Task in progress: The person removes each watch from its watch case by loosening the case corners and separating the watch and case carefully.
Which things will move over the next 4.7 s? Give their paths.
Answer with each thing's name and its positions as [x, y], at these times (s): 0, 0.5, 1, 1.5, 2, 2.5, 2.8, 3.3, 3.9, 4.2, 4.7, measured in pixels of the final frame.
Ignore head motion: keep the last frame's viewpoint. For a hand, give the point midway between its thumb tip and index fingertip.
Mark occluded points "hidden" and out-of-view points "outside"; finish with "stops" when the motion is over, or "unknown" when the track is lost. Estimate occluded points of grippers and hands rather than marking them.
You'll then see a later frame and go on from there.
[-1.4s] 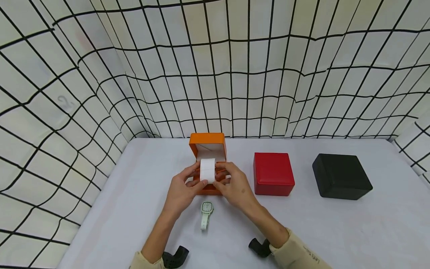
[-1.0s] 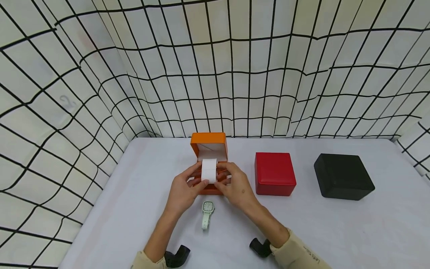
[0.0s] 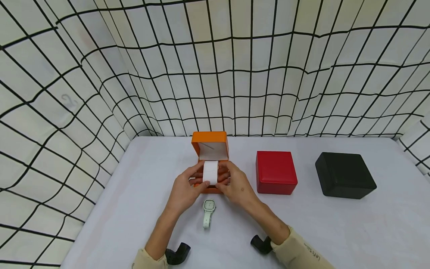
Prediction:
left hand: [199, 172] [199, 173] [200, 173] [199, 174] [200, 174] [200, 174] [201, 173] [220, 175] [240, 180] [244, 180] [250, 182]
right hand: [209, 175] [209, 174] [209, 175] [209, 175] [210, 176] [217, 174] [225, 171] [248, 167] [273, 163] [280, 165] [280, 169]

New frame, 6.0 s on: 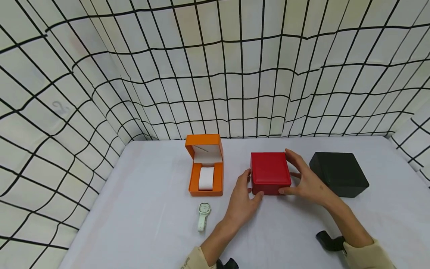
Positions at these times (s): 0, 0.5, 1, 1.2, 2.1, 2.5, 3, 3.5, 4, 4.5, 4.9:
right hand: [273, 170] [272, 171] [272, 171] [272, 170] [273, 164] [273, 159] [272, 155] [271, 151] [271, 149] [271, 145] [273, 141]

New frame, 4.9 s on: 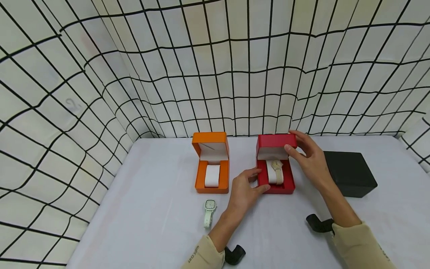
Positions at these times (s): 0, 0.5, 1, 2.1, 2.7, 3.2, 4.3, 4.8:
right hand: [279, 140] [279, 138] [279, 143] [272, 168] [268, 168] [267, 167] [268, 172] [268, 168]

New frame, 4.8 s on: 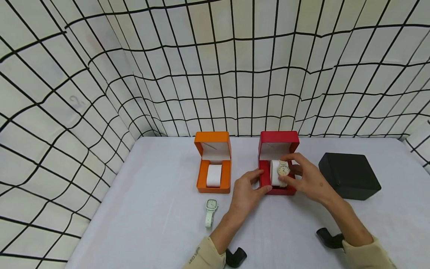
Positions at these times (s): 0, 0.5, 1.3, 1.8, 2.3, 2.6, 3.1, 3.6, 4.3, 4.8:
cream round-faced watch: [284, 172] [286, 168] [284, 170] [279, 175] [278, 174] [278, 175] [279, 176] [280, 177] [279, 180] [279, 181]
white watch cushion: [277, 173] [279, 169] [276, 171] [273, 176] [274, 176] [273, 177] [273, 177] [273, 178] [272, 180] [272, 181]
left hand: [258, 178] [258, 177] [256, 172] [262, 171] [263, 168] [264, 170] [265, 171] [265, 172] stops
right hand: [271, 169] [274, 164] [271, 166] [268, 171] [268, 174] [266, 176] [267, 176] [266, 177] stops

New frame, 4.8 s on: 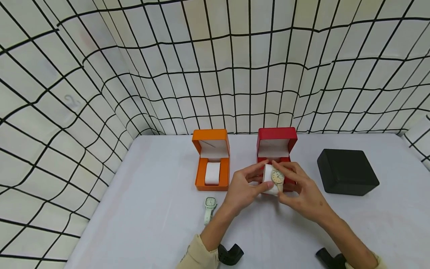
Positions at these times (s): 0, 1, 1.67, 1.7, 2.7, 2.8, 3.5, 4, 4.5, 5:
cream round-faced watch: [277, 179] [276, 181] [276, 180] [276, 180] [280, 184] [280, 184] [279, 184] [279, 181] [280, 187] [280, 187]
left hand: [262, 172] [261, 174] [261, 174] [261, 174] [262, 177] [262, 176] [262, 177] [261, 175] [264, 181] [263, 181]

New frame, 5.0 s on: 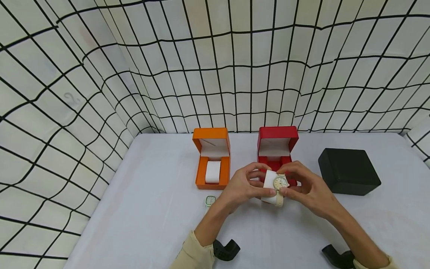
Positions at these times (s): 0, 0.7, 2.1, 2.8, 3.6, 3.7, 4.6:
cream round-faced watch: [280, 187] [280, 186] [287, 179] [292, 180] [290, 186] [290, 187] [287, 196]
white watch cushion: [271, 186] [270, 185] [271, 180] [270, 177] [270, 174] stops
left hand: [264, 180] [263, 179] [261, 174] [260, 172] [257, 168] [257, 167] [255, 164]
right hand: [270, 180] [270, 179] [277, 172] [283, 172] [281, 178] [281, 179] [279, 186]

